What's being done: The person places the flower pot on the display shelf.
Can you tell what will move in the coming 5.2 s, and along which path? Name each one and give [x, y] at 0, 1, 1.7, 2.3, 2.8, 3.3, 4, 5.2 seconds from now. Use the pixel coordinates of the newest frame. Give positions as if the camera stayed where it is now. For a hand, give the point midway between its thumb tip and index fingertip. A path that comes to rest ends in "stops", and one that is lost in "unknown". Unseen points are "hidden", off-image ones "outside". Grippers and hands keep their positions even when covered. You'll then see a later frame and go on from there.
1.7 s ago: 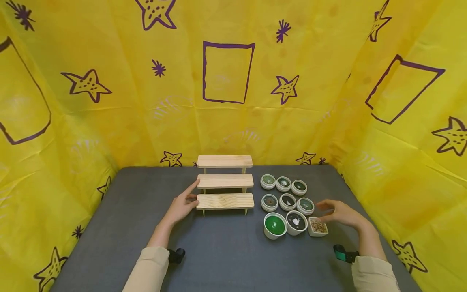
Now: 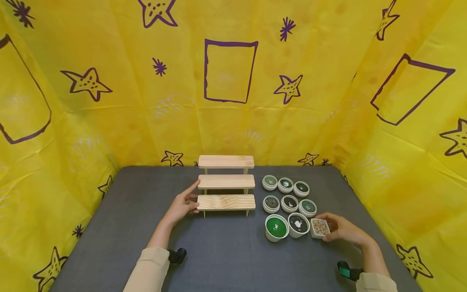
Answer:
square white pot with pebbles: [320, 228] [320, 210] [302, 198] [283, 183] [269, 171] [256, 164] [237, 160] [216, 157]
right hand: [319, 231] [319, 212] [300, 199] [281, 183] [267, 171] [253, 164] [234, 161] [213, 156]

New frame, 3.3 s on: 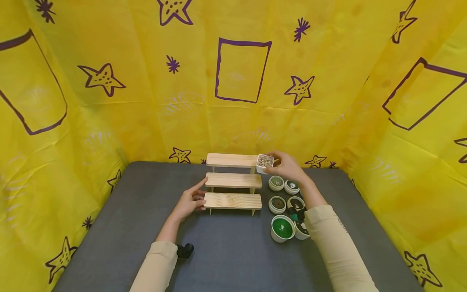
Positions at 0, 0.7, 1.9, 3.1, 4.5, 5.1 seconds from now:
square white pot with pebbles: [265, 164] [246, 160] [225, 156] [218, 153] stops
right hand: [262, 163] [242, 160] [222, 154] [215, 150] [231, 148] [247, 146]

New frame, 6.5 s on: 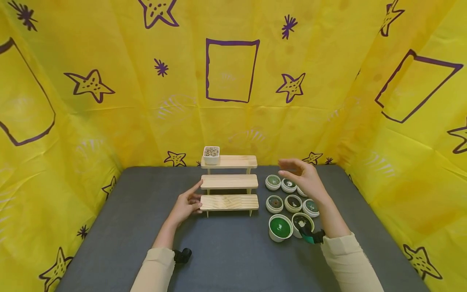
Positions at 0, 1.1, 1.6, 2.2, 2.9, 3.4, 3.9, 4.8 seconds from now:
round white pot with black filling: [302, 225] [302, 225] [302, 225] [302, 225] [302, 225] [302, 225] [305, 222] [303, 209]
right hand: [278, 167] [296, 200] [304, 215] [305, 223] [303, 226] [304, 226] [307, 223] [304, 209]

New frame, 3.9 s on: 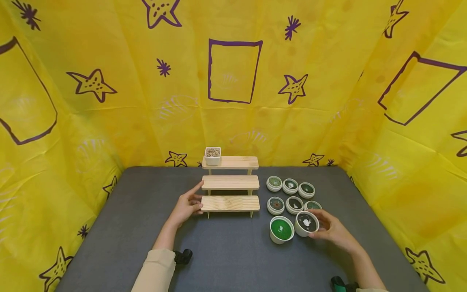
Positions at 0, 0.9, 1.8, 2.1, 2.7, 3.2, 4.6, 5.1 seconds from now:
round white pot with black filling: [306, 224] [305, 211] [286, 201] [282, 198] [273, 190] [267, 181] [247, 161] [243, 159]
right hand: [308, 225] [305, 211] [287, 201] [282, 199] [272, 190] [265, 181] [246, 158] [242, 156]

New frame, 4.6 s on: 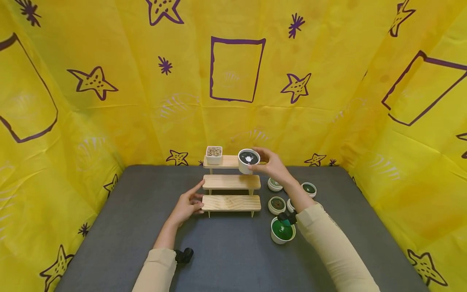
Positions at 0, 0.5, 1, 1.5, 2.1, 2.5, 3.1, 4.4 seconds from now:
round white pot with black filling: [249, 161] [244, 159] [242, 157] [237, 155] stops
right hand: [247, 158] [244, 156] [241, 154] [236, 152] [234, 150] [234, 149] [234, 148] [249, 152]

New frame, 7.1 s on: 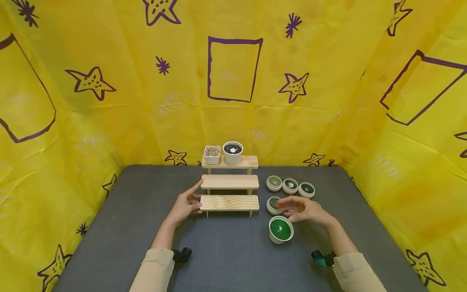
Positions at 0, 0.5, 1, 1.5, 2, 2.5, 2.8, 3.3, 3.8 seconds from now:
round white pot with bright green filling: [280, 230] [280, 230] [280, 230] [281, 230] [281, 230] [280, 230] [280, 227] [278, 223] [278, 212]
right hand: [283, 213] [285, 223] [284, 228] [282, 229] [282, 230] [281, 229] [280, 226] [279, 223] [278, 212]

